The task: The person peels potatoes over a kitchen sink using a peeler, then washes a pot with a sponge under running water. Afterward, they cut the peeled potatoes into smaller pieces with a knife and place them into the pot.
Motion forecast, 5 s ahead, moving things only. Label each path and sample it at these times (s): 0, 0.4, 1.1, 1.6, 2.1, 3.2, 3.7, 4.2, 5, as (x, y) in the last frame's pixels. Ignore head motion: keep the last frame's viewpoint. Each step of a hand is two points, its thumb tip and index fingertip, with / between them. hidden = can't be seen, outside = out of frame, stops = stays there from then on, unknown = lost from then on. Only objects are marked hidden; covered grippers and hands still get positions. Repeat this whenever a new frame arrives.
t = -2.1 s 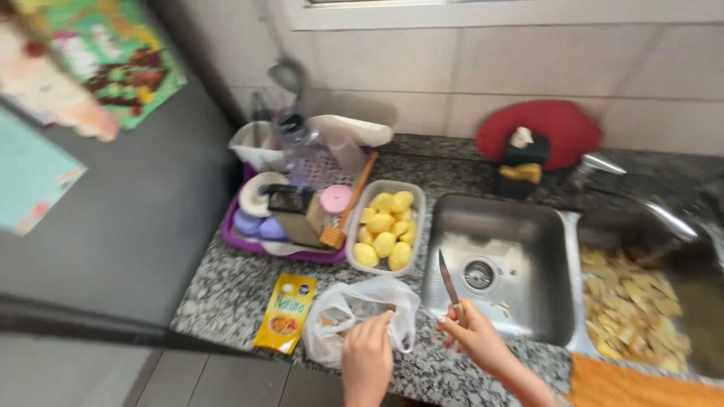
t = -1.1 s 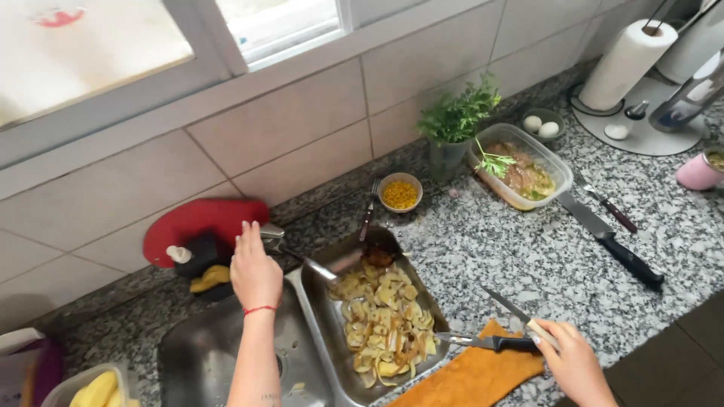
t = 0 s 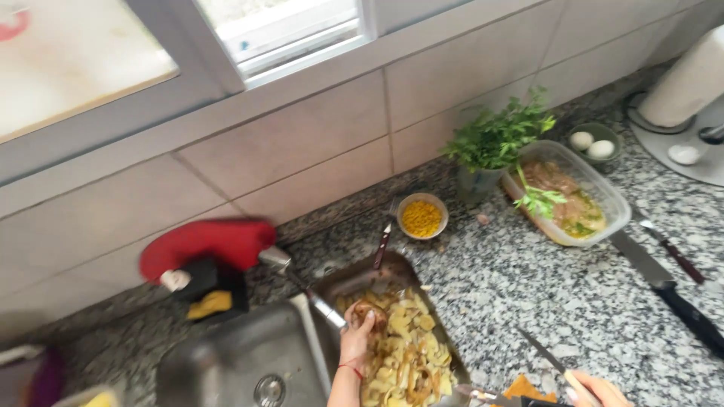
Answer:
small paring knife with pale handle: (557, 364) (426, 372) (385, 404) outside outside outside outside outside outside
potato: (368, 315) (358, 359) outside outside outside outside outside outside outside
left hand: (371, 315)/(359, 304) (349, 356)/(347, 343) outside outside outside outside outside/(356, 406) outside outside
right hand: (566, 390)/(566, 377) (438, 390)/(427, 381) outside outside outside outside outside outside outside

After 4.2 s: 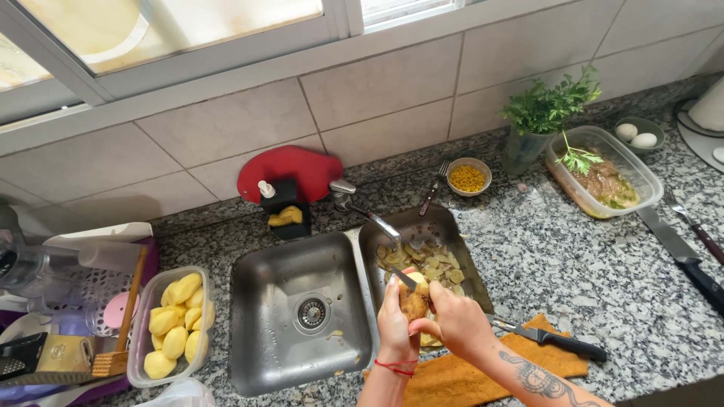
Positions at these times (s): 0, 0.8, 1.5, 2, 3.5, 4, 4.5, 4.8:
small paring knife with pale handle: (412, 284) (427, 275) (435, 265) (419, 269) (404, 297) (422, 278) (413, 281) (406, 283)
potato: (414, 298) (415, 292) (424, 295) (415, 278) (401, 286) (416, 303) (416, 298) (406, 283)
left hand: (394, 279)/(413, 271) (401, 297)/(395, 275) (409, 306)/(414, 273) (406, 291)/(399, 268) (368, 280)/(395, 261) (395, 279)/(414, 278) (404, 280)/(419, 273) (394, 275)/(402, 265)
right hand: (409, 329)/(436, 308) (423, 312)/(451, 303) (417, 324)/(448, 294) (419, 294)/(439, 297) (411, 301)/(414, 318) (410, 341)/(441, 293) (402, 326)/(432, 304) (406, 306)/(430, 304)

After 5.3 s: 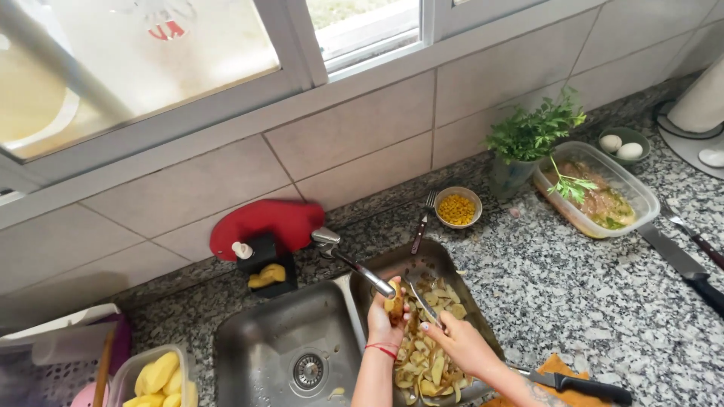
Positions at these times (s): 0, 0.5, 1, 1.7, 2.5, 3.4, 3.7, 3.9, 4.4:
small paring knife with pale handle: (428, 309) (416, 307) (413, 330) (419, 360) (427, 351) (420, 354) (416, 356) (413, 359) (409, 372)
potato: (394, 301) (406, 326) (418, 341) (419, 353) (427, 388) (430, 375) (427, 371) (427, 374) (422, 370)
left hand: (391, 290)/(398, 278) (408, 310)/(411, 310) (410, 327)/(423, 313) (411, 346)/(414, 335) (418, 354)/(426, 360) (415, 352)/(428, 342) (415, 349)/(420, 333) (412, 347)/(416, 332) (390, 345)/(408, 343)
right hand: (423, 325)/(444, 336) (406, 330)/(433, 324) (424, 343)/(431, 338) (424, 387)/(450, 373) outside/(454, 376) (425, 388)/(455, 371) (429, 376)/(455, 373) outside/(445, 366) outside/(449, 376)

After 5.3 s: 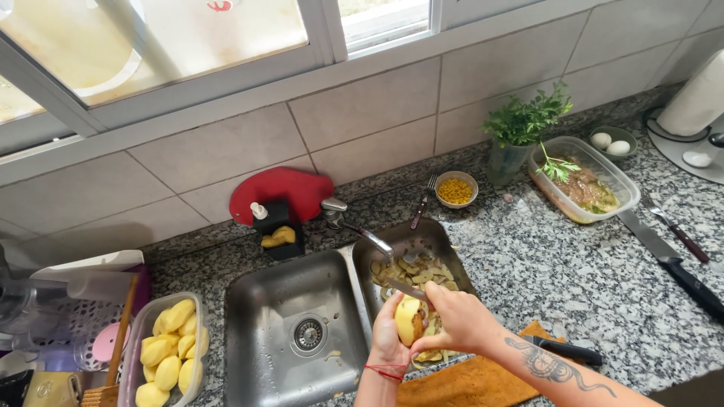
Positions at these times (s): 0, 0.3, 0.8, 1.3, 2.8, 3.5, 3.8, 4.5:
small paring knife with pale handle: (415, 293) (406, 302) (401, 329) (404, 302) (405, 261) stops
potato: (409, 320) (410, 319) (403, 313) (408, 326) (391, 280) (397, 285) (398, 283) (389, 276)
left hand: (401, 291)/(418, 291) (400, 292)/(410, 291) (388, 294)/(397, 291) (404, 301)/(410, 296) (389, 260)/(390, 263) (388, 274)/(392, 273) (388, 274)/(394, 271) (378, 266)/(382, 259)
right hand: (409, 356)/(435, 308) (406, 349)/(431, 321) (411, 336)/(430, 330) (402, 356)/(427, 318) (395, 276)/(413, 277) (392, 283)/(415, 281) (393, 279)/(417, 281) (411, 256)/(415, 284)

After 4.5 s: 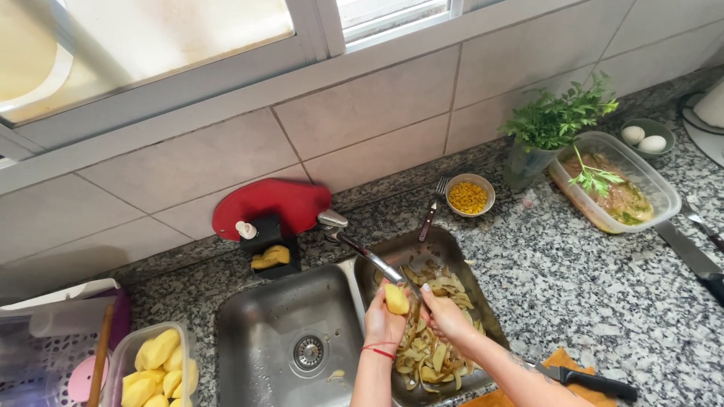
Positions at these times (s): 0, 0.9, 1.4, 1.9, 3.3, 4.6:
small paring knife with pale handle: (419, 294) (415, 287) (411, 297) (403, 300) (406, 297) (397, 299)
potato: (396, 298) (407, 309) (402, 314) (406, 308) (404, 309) (400, 295)
left hand: (383, 288)/(387, 278) (404, 301)/(410, 300) (394, 295)/(413, 292) (397, 295)/(410, 291) (399, 292)/(411, 285) (386, 277)/(396, 273)
right hand: (423, 285)/(428, 319) (416, 285)/(420, 311) (399, 330)/(424, 313) (402, 326)/(426, 316) (408, 300)/(416, 316) (401, 306)/(407, 325)

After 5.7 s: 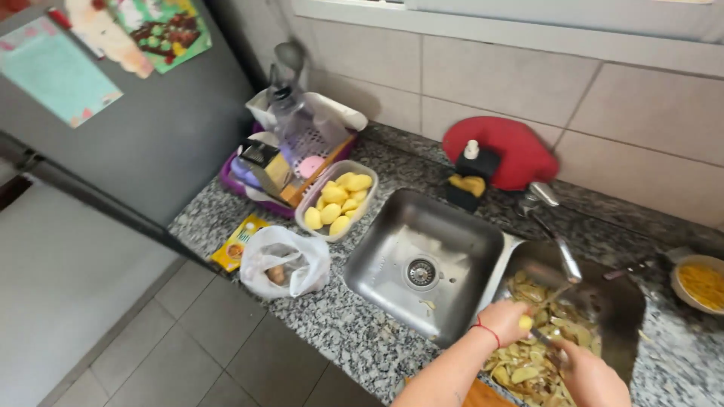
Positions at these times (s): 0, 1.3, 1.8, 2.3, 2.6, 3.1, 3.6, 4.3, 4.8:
small paring knife with pale handle: (546, 340) outside outside outside outside outside outside outside outside
chrome faucet lever: (544, 193) (550, 198) (559, 199) stops
left hand: (533, 339)/(531, 315) (514, 218)/(552, 195) (619, 396)/(631, 397) outside (629, 384)/(628, 386) (638, 399)/(656, 381) outside outside (686, 348)/(639, 307)
right hand: (558, 361)/(552, 342) outside outside outside outside outside outside outside outside

